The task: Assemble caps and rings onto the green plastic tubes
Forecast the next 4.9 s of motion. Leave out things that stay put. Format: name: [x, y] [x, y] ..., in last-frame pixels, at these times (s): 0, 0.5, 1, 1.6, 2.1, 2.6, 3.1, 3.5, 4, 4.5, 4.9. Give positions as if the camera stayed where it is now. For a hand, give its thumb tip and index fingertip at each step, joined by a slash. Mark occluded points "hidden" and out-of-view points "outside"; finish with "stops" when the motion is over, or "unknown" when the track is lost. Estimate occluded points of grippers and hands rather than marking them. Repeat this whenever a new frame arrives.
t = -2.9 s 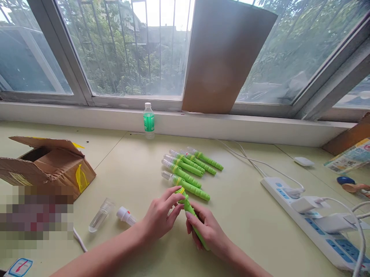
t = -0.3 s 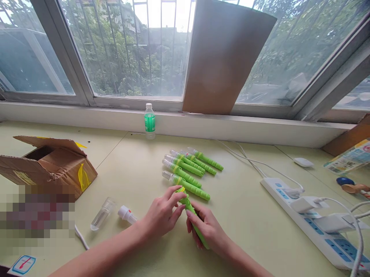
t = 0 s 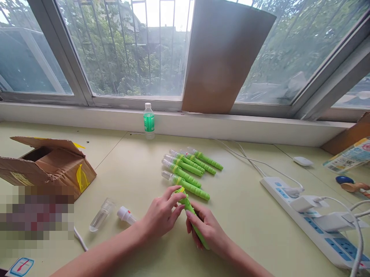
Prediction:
left hand: [181, 206]/[185, 200] [179, 204]/[185, 199] [179, 205]/[182, 192] [180, 205]/[182, 193] [180, 204]/[181, 191] [180, 204]/[179, 199] [181, 204]/[180, 202] [182, 205]/[181, 199] [180, 205]/[178, 203] [185, 210]/[179, 200] [183, 208]/[179, 203]
right hand: [186, 211]/[179, 207] [186, 211]/[180, 208] [186, 211]/[179, 208] [187, 210]/[180, 210] [187, 211]/[181, 214] [188, 210]/[181, 211] [188, 210]/[181, 211] [187, 212]/[184, 205] [187, 211]/[184, 216] [189, 209]/[187, 221] [185, 214]/[185, 221]

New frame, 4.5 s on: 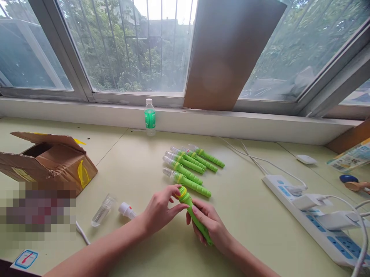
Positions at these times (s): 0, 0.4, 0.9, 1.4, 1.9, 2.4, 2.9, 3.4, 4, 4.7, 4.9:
right hand: [191, 206]/[188, 217] [187, 211]/[187, 217] [190, 208]/[188, 208] [191, 207]/[183, 209] [190, 204]/[188, 218] [191, 205]/[185, 216] [191, 205]/[188, 217] [191, 205]/[187, 217] [190, 203]/[189, 218] stops

